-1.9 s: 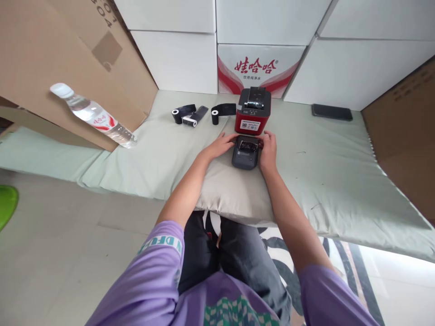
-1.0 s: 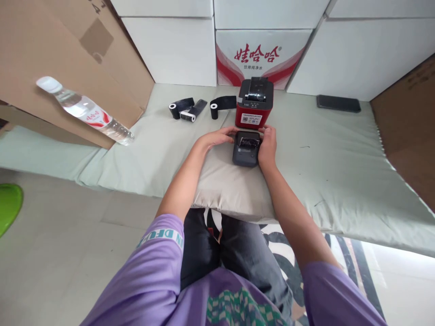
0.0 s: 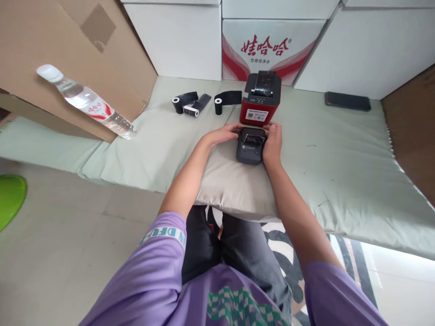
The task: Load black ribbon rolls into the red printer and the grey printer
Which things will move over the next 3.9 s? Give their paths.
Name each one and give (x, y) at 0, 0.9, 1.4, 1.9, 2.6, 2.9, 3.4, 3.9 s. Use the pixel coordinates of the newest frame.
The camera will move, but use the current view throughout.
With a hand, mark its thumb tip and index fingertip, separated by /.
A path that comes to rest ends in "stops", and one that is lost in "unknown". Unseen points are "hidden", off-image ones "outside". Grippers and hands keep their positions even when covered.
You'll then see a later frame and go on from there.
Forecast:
left hand: (237, 140)/(250, 130) (237, 141)/(249, 131) (237, 141)/(249, 131) (237, 141)/(249, 130) (238, 140)/(248, 130) (243, 134)/(247, 130) (245, 122)/(246, 131) (242, 125)/(238, 134)
right hand: (275, 123)/(266, 125) (273, 122)/(266, 125) (273, 122)/(266, 126) (272, 122)/(264, 125) (271, 122)/(265, 125) (271, 121)/(265, 125) (269, 123)/(264, 124) (257, 135)/(258, 135)

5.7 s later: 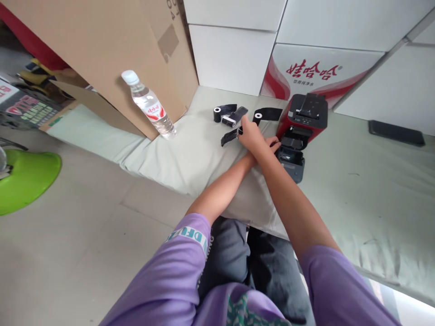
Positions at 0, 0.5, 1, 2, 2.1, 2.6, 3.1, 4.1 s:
small grey printer: (290, 163) (291, 163) (278, 167) (283, 163) (283, 163) (284, 163) (284, 163) (288, 170)
black ribbon roll with white core: (219, 114) (217, 114) (247, 90) (311, 146) (310, 143) (323, 143) (329, 145) (302, 148)
left hand: (279, 144)/(279, 147) (281, 143)/(279, 149) (279, 144)/(278, 148) (276, 144)/(276, 148) (276, 144)/(276, 148) (275, 143)/(276, 148) (275, 143)/(276, 148) (298, 152)/(297, 140)
right hand: (237, 135)/(235, 125) (224, 114)/(228, 111) (242, 102)/(246, 85) (303, 145)/(305, 142) (302, 146)/(303, 141) (321, 141)/(319, 129) (321, 145)/(322, 137) (299, 149)/(302, 149)

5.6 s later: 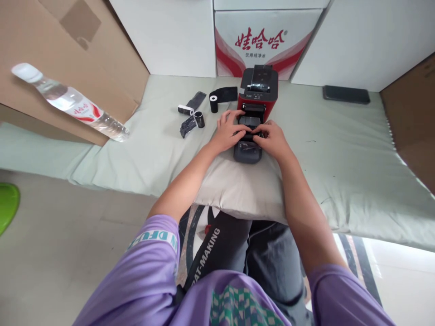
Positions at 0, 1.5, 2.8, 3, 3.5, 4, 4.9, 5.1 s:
left hand: (245, 131)/(248, 133) (246, 127)/(250, 118) (245, 126)/(252, 128) (246, 127)/(249, 122) stops
right hand: (254, 137)/(250, 134) (255, 119)/(257, 114) (252, 128)/(250, 127) stops

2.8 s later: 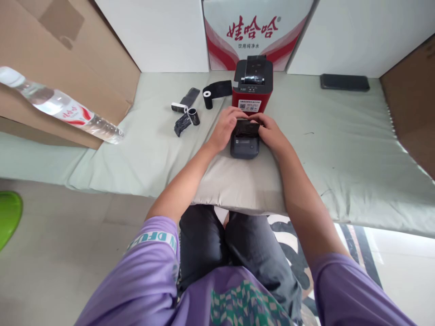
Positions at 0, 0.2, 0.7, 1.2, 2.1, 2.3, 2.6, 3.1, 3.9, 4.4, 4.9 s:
small grey printer: (245, 140) (245, 140) (244, 140) (245, 141) (245, 140) (245, 140) (245, 140) (247, 141) (297, 120) (297, 122) (300, 125)
left hand: (240, 121)/(248, 123) (242, 122)/(245, 117) (243, 130)/(247, 118) (243, 132)/(248, 118) (242, 122)/(246, 116) (244, 130)/(247, 117) (245, 131)/(248, 120) (240, 119)/(247, 121) (241, 119)/(250, 116) (237, 118)/(236, 121) (257, 103)/(242, 75)
right hand: (248, 122)/(246, 122) (248, 123)/(246, 121) (247, 124)/(244, 121) (247, 125)/(245, 121) (248, 122)/(248, 121) (249, 123)/(247, 122) (251, 127)/(248, 122) (258, 138)/(256, 126) (280, 133)/(310, 120) (291, 118)/(322, 95) (252, 105)/(267, 83)

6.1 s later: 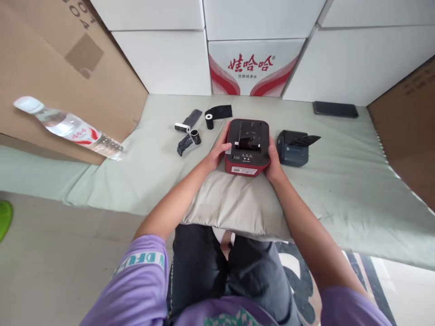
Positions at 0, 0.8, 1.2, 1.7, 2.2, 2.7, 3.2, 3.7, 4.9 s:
left hand: (231, 142)/(233, 120) (230, 148)/(235, 121) (229, 149)/(235, 122) (229, 148)/(235, 121) (228, 148)/(235, 123) (227, 146)/(235, 122) (229, 147)/(236, 122) (229, 148)/(235, 122) (228, 146)/(238, 131)

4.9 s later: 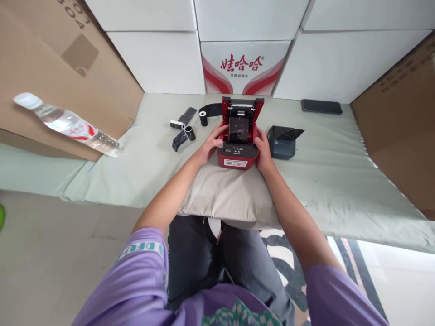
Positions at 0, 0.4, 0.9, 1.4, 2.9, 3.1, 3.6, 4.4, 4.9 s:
black ribbon roll with glossy tail: (238, 129) (238, 129) (242, 134) (240, 129) (172, 106) (179, 113) (186, 115) (188, 118) hidden
left hand: (221, 141)/(230, 126) (224, 140)/(231, 145) (231, 134)/(234, 134) (238, 133)/(243, 129) (178, 104)/(172, 112) (178, 112)/(175, 115) (189, 117)/(184, 116) (187, 113)/(182, 115) (205, 119)/(203, 113)

